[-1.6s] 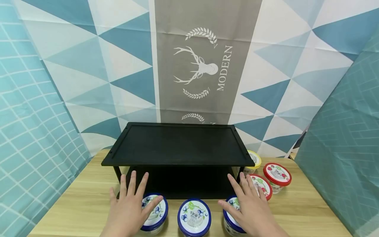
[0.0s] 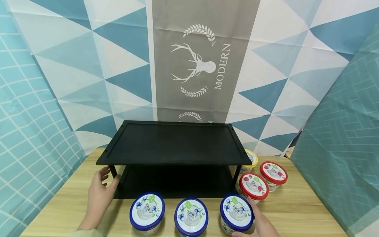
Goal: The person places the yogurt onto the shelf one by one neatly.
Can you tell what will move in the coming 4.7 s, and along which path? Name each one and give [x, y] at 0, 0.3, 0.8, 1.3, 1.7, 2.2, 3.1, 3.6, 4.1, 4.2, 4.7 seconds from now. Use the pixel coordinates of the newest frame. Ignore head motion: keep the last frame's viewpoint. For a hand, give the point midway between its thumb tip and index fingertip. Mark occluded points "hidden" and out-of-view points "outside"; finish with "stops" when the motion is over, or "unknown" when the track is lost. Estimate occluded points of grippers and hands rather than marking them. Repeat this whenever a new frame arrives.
blue-lidded yogurt tub: [236, 216] [236, 216] [237, 215] [236, 215] [236, 215] [239, 212] [244, 204] [243, 200] [244, 197] [244, 197] [245, 194]
right hand: [239, 215] [239, 215] [236, 214] [235, 214] [234, 215] [236, 213] [243, 207] [243, 202] [242, 199] [242, 198] [243, 195]

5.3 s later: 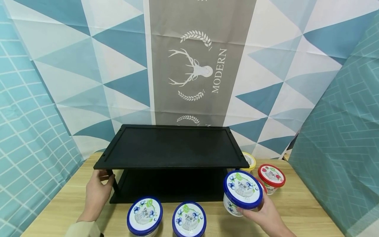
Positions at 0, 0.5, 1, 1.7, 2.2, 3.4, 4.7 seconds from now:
blue-lidded yogurt tub: [242, 194] [242, 192] [241, 189] [239, 183] [237, 180] [218, 163] [200, 154]
right hand: [242, 194] [241, 192] [240, 188] [238, 183] [236, 181] [216, 165] [198, 155]

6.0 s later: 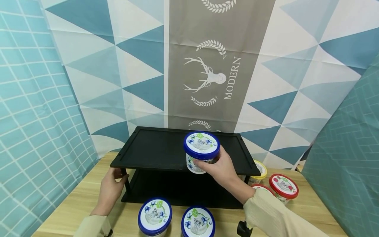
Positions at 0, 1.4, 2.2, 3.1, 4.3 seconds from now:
blue-lidded yogurt tub: [201, 152] [183, 146] [166, 143] [158, 142] hidden
right hand: [199, 152] [180, 145] [164, 141] [155, 141] unknown

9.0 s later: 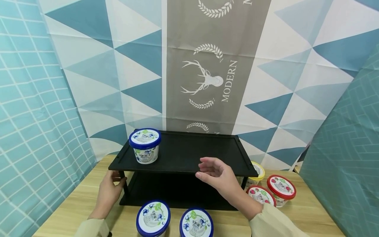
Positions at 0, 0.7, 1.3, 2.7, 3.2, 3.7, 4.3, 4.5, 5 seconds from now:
blue-lidded yogurt tub: [197, 226] [197, 226] [197, 226] hidden [197, 227] [201, 221] [215, 206] [219, 200] [224, 186]
right hand: [196, 168] [209, 186] [210, 210] unknown

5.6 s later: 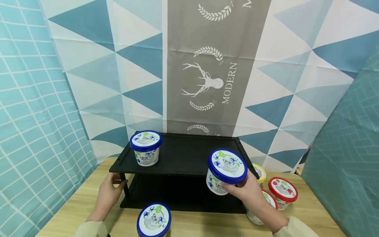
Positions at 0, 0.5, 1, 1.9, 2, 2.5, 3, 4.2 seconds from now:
blue-lidded yogurt tub: [226, 172] [223, 162] [220, 156] [216, 154] [215, 154] [213, 152] [208, 150] [196, 148]
right hand: [223, 174] [222, 164] [219, 157] unknown

